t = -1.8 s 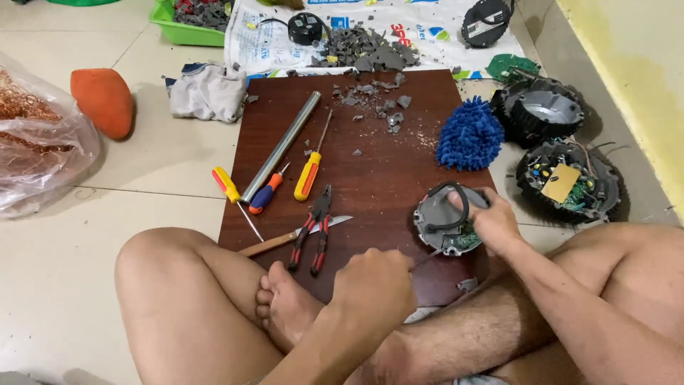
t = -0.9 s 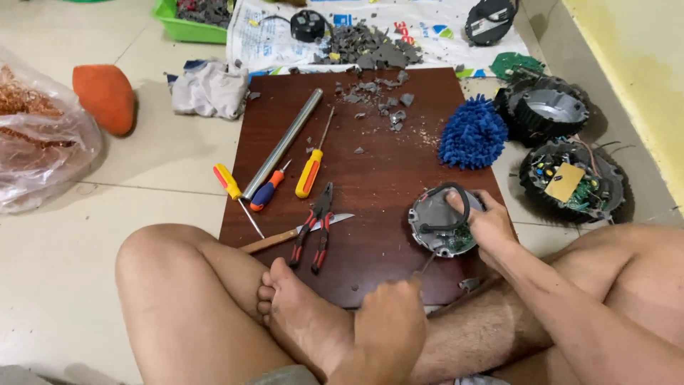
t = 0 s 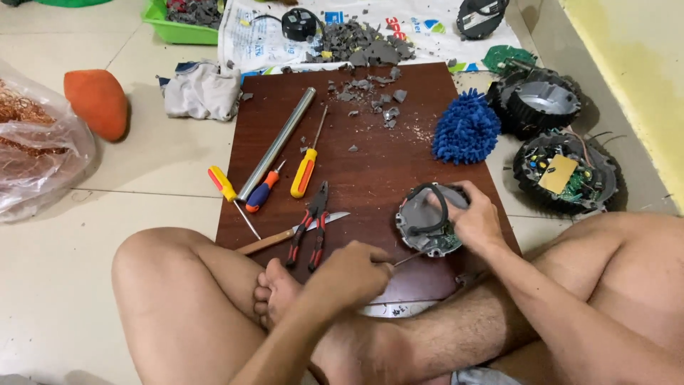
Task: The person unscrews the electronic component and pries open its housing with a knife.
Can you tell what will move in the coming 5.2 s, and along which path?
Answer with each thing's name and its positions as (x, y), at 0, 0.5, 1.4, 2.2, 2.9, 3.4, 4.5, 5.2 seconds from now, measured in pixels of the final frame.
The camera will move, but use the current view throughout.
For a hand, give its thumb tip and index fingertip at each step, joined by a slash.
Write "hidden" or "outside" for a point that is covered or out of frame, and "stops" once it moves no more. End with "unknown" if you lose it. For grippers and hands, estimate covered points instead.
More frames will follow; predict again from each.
round metal housing with circuit board and black cable: (431, 220) (431, 223) (436, 219) (444, 220) (446, 221) (456, 216) (441, 217) (438, 216)
long screwdriver with dark blue handle: (393, 265) hidden hidden (397, 263) (405, 266) (411, 269) (401, 252) (391, 260)
left hand: (384, 272)/(390, 268) (393, 275)/(390, 275) (410, 271)/(408, 278) (371, 279)/(379, 279) (418, 280)/(414, 283) (396, 291)/(408, 273) (384, 255)/(383, 257) (381, 267)/(383, 259)
right hand: (427, 197)/(444, 190) (429, 201)/(439, 189) (447, 198)/(461, 194) (443, 198)/(463, 195) (444, 194)/(457, 196) (460, 192)/(474, 193) (440, 190)/(457, 188) (442, 191)/(458, 193)

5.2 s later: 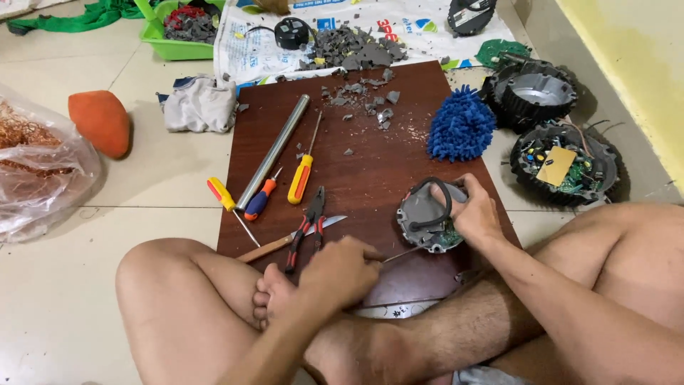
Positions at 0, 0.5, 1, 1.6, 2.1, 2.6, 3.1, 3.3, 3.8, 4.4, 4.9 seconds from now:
long screwdriver with dark blue handle: (385, 261) (393, 260) (392, 270) (390, 253) hidden hidden hidden hidden hidden (369, 264) (382, 266)
left hand: (374, 269)/(377, 260) (382, 267)/(389, 260) (386, 279)/(391, 272) (363, 269)/(360, 274) (414, 282)/(409, 287) (411, 291)/(405, 291) (373, 267)/(367, 271) (369, 263)/(364, 268) (408, 258)/(405, 264) (356, 273)/(364, 272) (374, 283)/(379, 286)
right hand: (434, 190)/(451, 192) (429, 192)/(444, 191) (441, 187)/(453, 196) (430, 195)/(447, 194) (433, 195)/(445, 195) (434, 196)/(443, 200) (426, 198)/(439, 194) (426, 197)/(440, 194) (427, 202)/(434, 200) (427, 197)/(433, 194) (418, 198)/(430, 195)

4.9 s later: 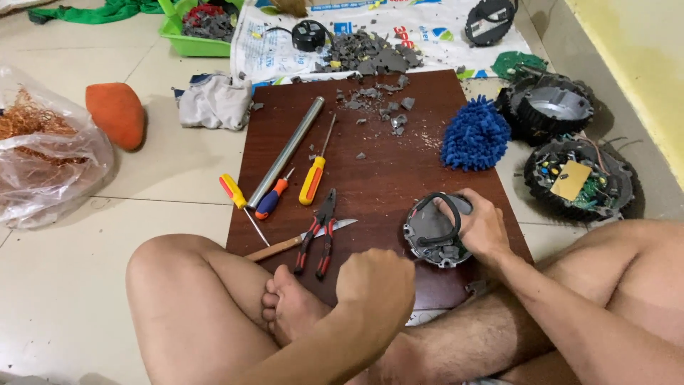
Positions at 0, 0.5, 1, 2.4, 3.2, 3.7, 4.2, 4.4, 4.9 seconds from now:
round metal housing with circuit board and black cable: (439, 229) (443, 226) (436, 229) (440, 234) (451, 225) (440, 202) stops
long screwdriver with dark blue handle: (396, 271) (408, 274) (393, 269) (386, 263) (381, 268) (353, 231) (353, 229) (349, 226) (380, 238)
left hand: (387, 288)/(392, 291) (399, 279)/(374, 292) (368, 290)/(366, 292) (369, 271)/(378, 273) (375, 273)/(385, 278) (351, 229)/(350, 226) (350, 229)/(352, 226) (348, 227)/(349, 224) (374, 254)/(382, 244)
right hand: (433, 204)/(445, 201) (449, 196)/(453, 205) (438, 204)/(450, 205) (441, 203)/(451, 208) (449, 261)/(463, 252) (442, 294)/(465, 296) (417, 306)/(426, 289) (399, 233)/(409, 232) (451, 218)/(466, 214)

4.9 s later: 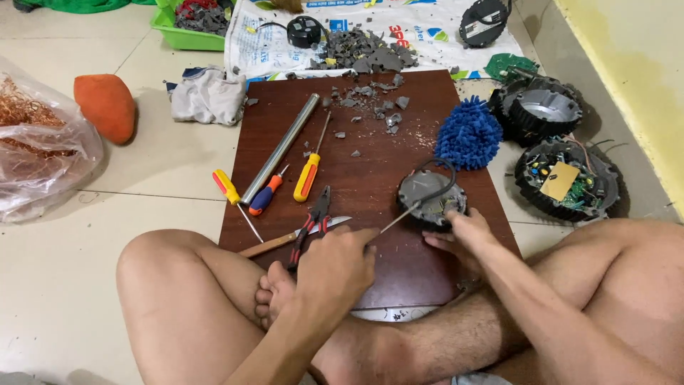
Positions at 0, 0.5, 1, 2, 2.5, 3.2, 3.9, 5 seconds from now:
round metal housing with circuit board and black cable: (432, 199) (436, 210) (430, 217) (436, 209) (438, 213) (434, 213) stops
long screwdriver with dark blue handle: (377, 234) (397, 254) (410, 249) (386, 267) (394, 272) (389, 268) stops
left hand: (372, 250)/(378, 240) (384, 268)/(383, 269) (390, 276)/(390, 272) (384, 277)/(389, 261) (387, 280)/(393, 276) (384, 276)/(389, 269) (378, 272)/(385, 270) (379, 274)/(384, 280)
right hand: (446, 215)/(461, 212) (464, 211)/(468, 189) (461, 213)/(461, 186) (469, 212)/(480, 207) (443, 247)/(462, 229) (433, 241)/(462, 247) (447, 233)/(452, 220) (441, 236)/(452, 243)

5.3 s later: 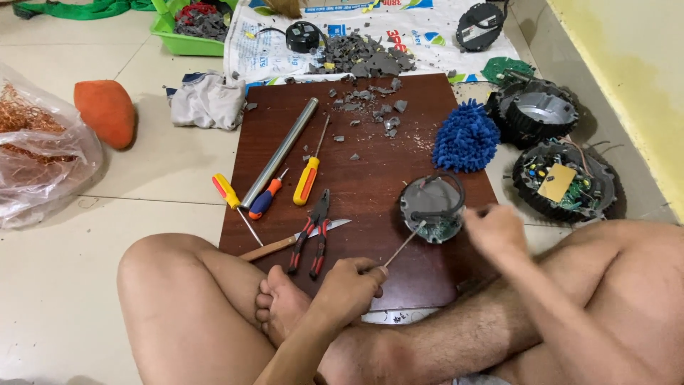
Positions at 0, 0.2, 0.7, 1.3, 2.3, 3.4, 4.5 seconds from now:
round metal housing with circuit board and black cable: (432, 210) (432, 210) (423, 211) (436, 212) (417, 217) (419, 217) (428, 218)
long screwdriver with dark blue handle: (385, 266) (381, 263) (382, 271) (375, 267) hidden (396, 252) hidden
gray chunk of potting compound: (480, 213) (472, 178) (439, 103) stops
left hand: (379, 271)/(384, 276) (377, 270)/(384, 272) (380, 281)/(380, 282) (371, 280)/(372, 274) (385, 254)/(377, 255) (375, 273)/(369, 273) (407, 258)/(407, 263)
right hand: (467, 214)/(479, 226) (472, 179)/(473, 186) (434, 180)/(433, 185) (443, 208)/(455, 204) (419, 213)/(440, 195) (433, 218)/(449, 195) (433, 214)/(456, 205)

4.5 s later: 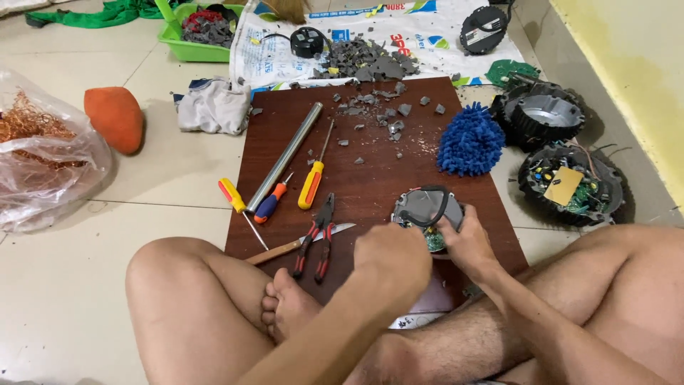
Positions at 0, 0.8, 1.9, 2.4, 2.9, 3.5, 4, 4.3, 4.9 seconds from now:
round metal housing with circuit board and black cable: (427, 219) (425, 214) (437, 211) (459, 208) (466, 210) (463, 211) stops
large yellow and red screwdriver: (311, 184) (311, 184) (313, 173) (342, 243) (390, 260) (414, 257) (405, 259) (405, 280) (402, 277)
left hand: (406, 258)/(406, 263) (384, 258)/(385, 262) (324, 197)/(323, 192) (344, 251)/(331, 243) (392, 270)/(382, 261) (415, 268)/(397, 273) (400, 274)/(387, 265) (410, 270)/(420, 274) (401, 259)/(420, 270)
right hand: (432, 215)/(456, 206) (430, 213)/(454, 197) (444, 207)/(466, 197) (469, 203)/(488, 196) (476, 206)/(493, 191) (474, 210)/(482, 185) (478, 207)/(484, 184) (477, 209)/(481, 183) (473, 202)/(476, 184)

